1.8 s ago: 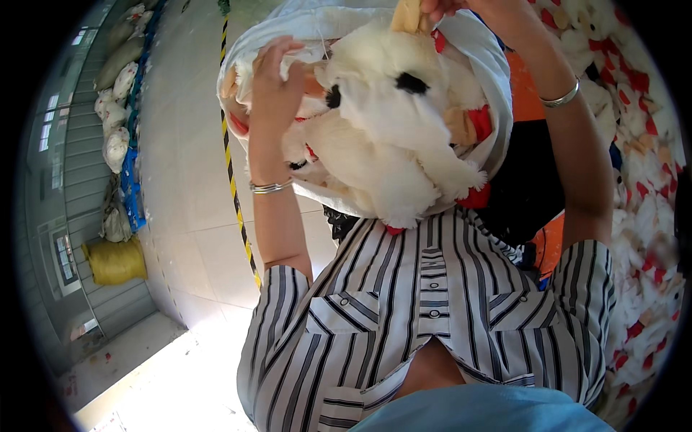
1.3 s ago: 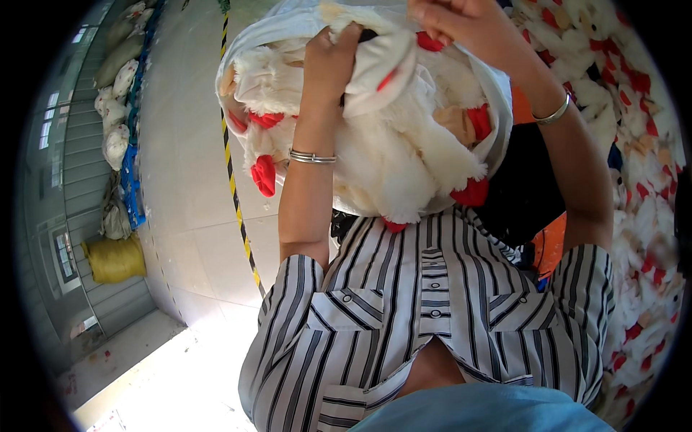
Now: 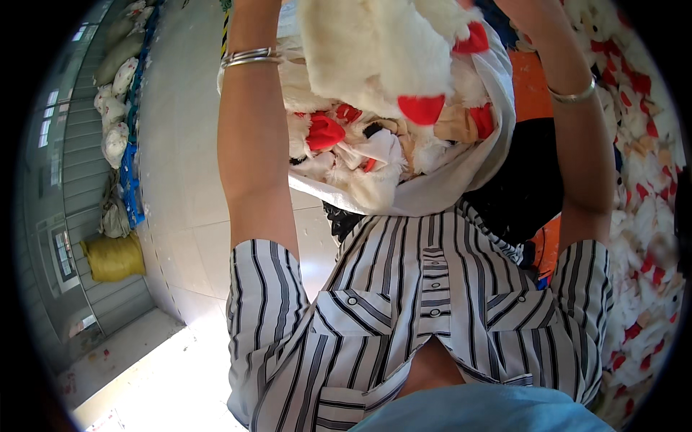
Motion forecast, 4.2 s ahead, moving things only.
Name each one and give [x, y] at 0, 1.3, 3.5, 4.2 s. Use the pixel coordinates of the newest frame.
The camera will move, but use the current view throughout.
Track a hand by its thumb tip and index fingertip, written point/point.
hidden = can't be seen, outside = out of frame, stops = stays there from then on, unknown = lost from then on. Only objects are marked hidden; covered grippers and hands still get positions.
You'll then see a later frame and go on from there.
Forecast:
white plush lamb skin: [373, 43] [400, 80] [367, 65] [403, 84]
left hand: outside [410, 39]/[400, 23] outside [354, 105]/[360, 113]
right hand: outside [436, 21]/[418, 8] unknown

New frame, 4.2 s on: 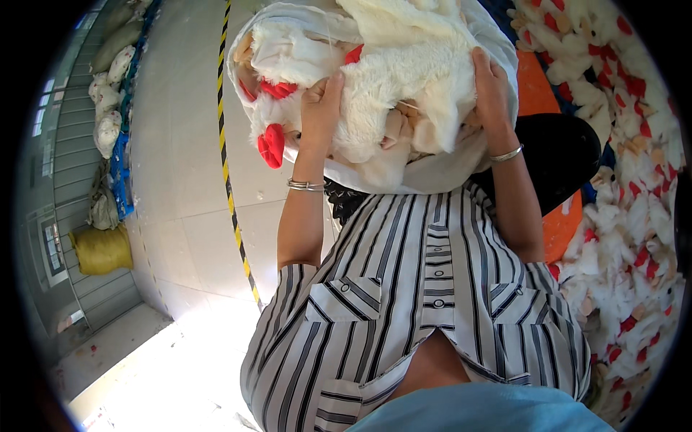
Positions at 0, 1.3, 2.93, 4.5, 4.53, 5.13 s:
white plush lamb skin: [411, 65] [395, 123] [443, 77] [463, 71] stops
left hand: [358, 82]/[364, 92] [378, 162]/[389, 150] [398, 111]/[404, 117] [370, 97]/[357, 74] [370, 96]/[357, 74] [362, 98]/[355, 84]
right hand: [465, 53]/[452, 65] [420, 114]/[425, 105] [421, 67]/[430, 47] [388, 104]/[382, 77] [388, 104]/[382, 77] [384, 106]/[380, 82]

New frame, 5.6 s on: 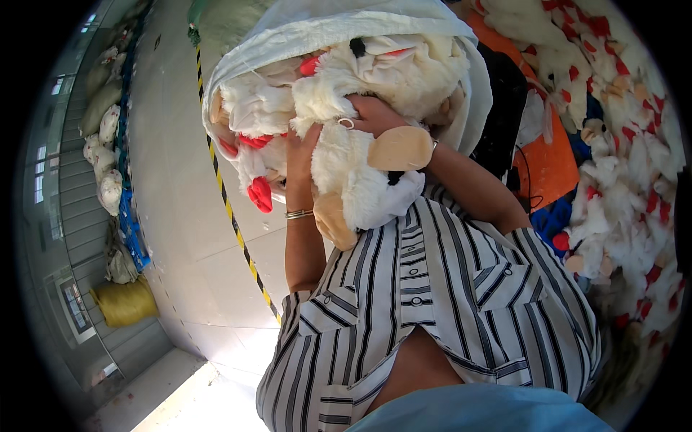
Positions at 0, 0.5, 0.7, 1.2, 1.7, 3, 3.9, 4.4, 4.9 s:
white plush lamb skin: [346, 146] [338, 160] [338, 153] [338, 154] [329, 150] [334, 147] [351, 155] [355, 154] [348, 140]
black power pack with cable: hidden [518, 180] [518, 180] [512, 183] [509, 184] [515, 193] [521, 234] [522, 223] hidden
left hand: [318, 126]/[314, 114] [313, 133]/[313, 124] [306, 133]/[310, 124] [295, 133]/[287, 133] [288, 137]/[283, 133] [304, 155]/[285, 135] [309, 130]/[305, 122] [317, 131]/[304, 117] [338, 199]/[321, 159]
right hand: [338, 124]/[335, 103] [340, 125]/[347, 102] [393, 111]/[393, 103] [508, 188]/[506, 194] [507, 192]/[517, 214] [513, 207]/[533, 205] [513, 240]/[528, 235] [533, 162]/[538, 158] [385, 191]/[365, 164]

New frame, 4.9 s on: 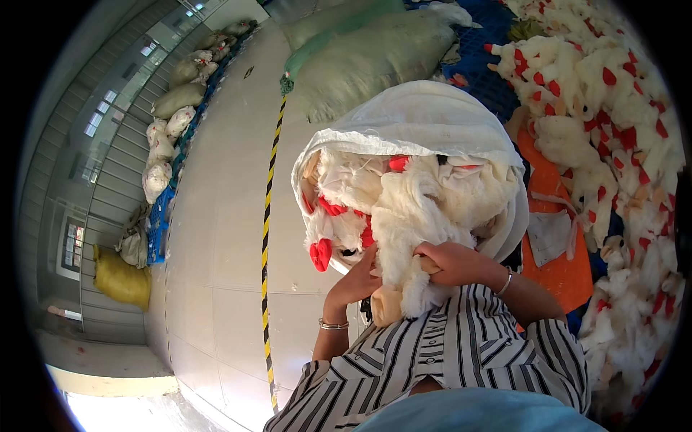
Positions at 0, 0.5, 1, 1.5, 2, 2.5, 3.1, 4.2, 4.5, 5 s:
white plush lamb skin: [411, 232] [387, 242] [421, 227] [413, 215] [398, 226] [409, 229] [417, 234] [406, 199] stops
left hand: [387, 278]/[382, 241] [372, 233]/[365, 200] [396, 174]/[398, 154] [297, 145]/[311, 132] [293, 171]/[298, 163] [333, 204]/[341, 203] [407, 168]/[407, 177] [380, 85]/[392, 92] [376, 144]/[378, 134] [370, 198]/[378, 175]
right hand: [430, 279]/[419, 255] [437, 212]/[414, 173] [461, 176]/[437, 172] [504, 106]/[500, 105] [476, 154]/[466, 151] [490, 125]/[480, 128] [427, 170]/[422, 165] [487, 73]/[491, 66] [429, 202]/[437, 199] [429, 189]/[434, 180]

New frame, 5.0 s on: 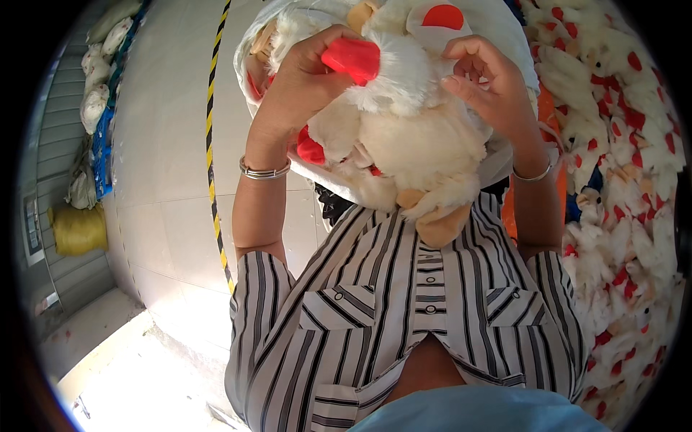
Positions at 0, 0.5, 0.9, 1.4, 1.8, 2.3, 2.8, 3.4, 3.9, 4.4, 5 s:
white plush lamb skin: [411, 92] [430, 109] [433, 100] [440, 111] [435, 123] [438, 127] [433, 120] [434, 121] [425, 91] [432, 90] [417, 99]
left hand: [354, 77]/[370, 46] [456, 104]/[459, 77] [420, 59]/[410, 57] [441, 87]/[438, 67] [461, 100]/[461, 76] [457, 93]/[453, 70] [450, 82]/[448, 78] [459, 73]/[464, 63] outside [362, 100]/[367, 74] [380, 77]/[395, 39]
right hand: [445, 77]/[452, 67] [464, 84]/[464, 71] [481, 80]/[482, 69] [535, 80]/[540, 72] [458, 98]/[460, 85] [461, 86]/[456, 81] [471, 81]/[464, 72] [493, 63]/[471, 55] [503, 51]/[494, 29] [566, 63]/[558, 50] [448, 85]/[450, 69]

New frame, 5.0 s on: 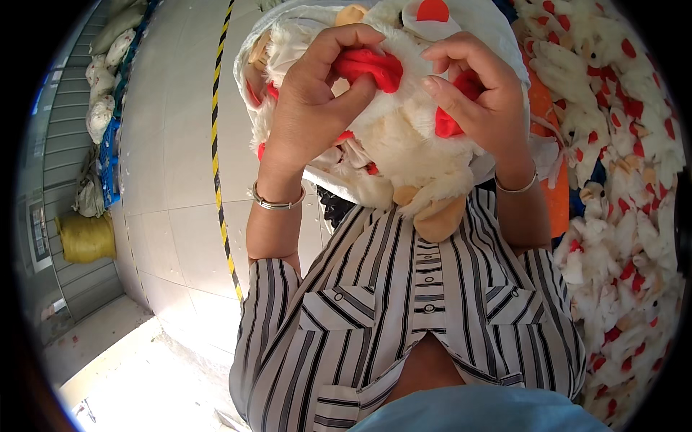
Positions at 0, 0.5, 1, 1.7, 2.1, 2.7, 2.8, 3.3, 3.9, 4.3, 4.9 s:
white plush lamb skin: [405, 97] [392, 105] [391, 111] [393, 42] [398, 46] [419, 40] [412, 59] [422, 98] [452, 83] stops
white plush lamb skin: [436, 194] [436, 194] [436, 194] [436, 194] [436, 194] [436, 194] [436, 194] [436, 194] [436, 194] [436, 194] [426, 182]
left hand: [366, 77]/[377, 40] [364, 59]/[354, 7] [391, 84]/[386, 67] [133, 60]/[140, 42] outside [325, 39]/[342, 36] [291, 35]/[311, 25] [474, 203]/[469, 185] [418, 142]/[406, 133] [127, 119]/[138, 113] [201, 111]/[201, 93]
right hand: [431, 80]/[432, 64] [404, 83]/[415, 70] [425, 85]/[413, 72] [589, 66]/[592, 55] outside [485, 42]/[472, 42] [490, 40]/[475, 44] [415, 79]/[418, 88] [477, 129]/[467, 107] [504, 104]/[492, 80] [431, 188]/[419, 151]

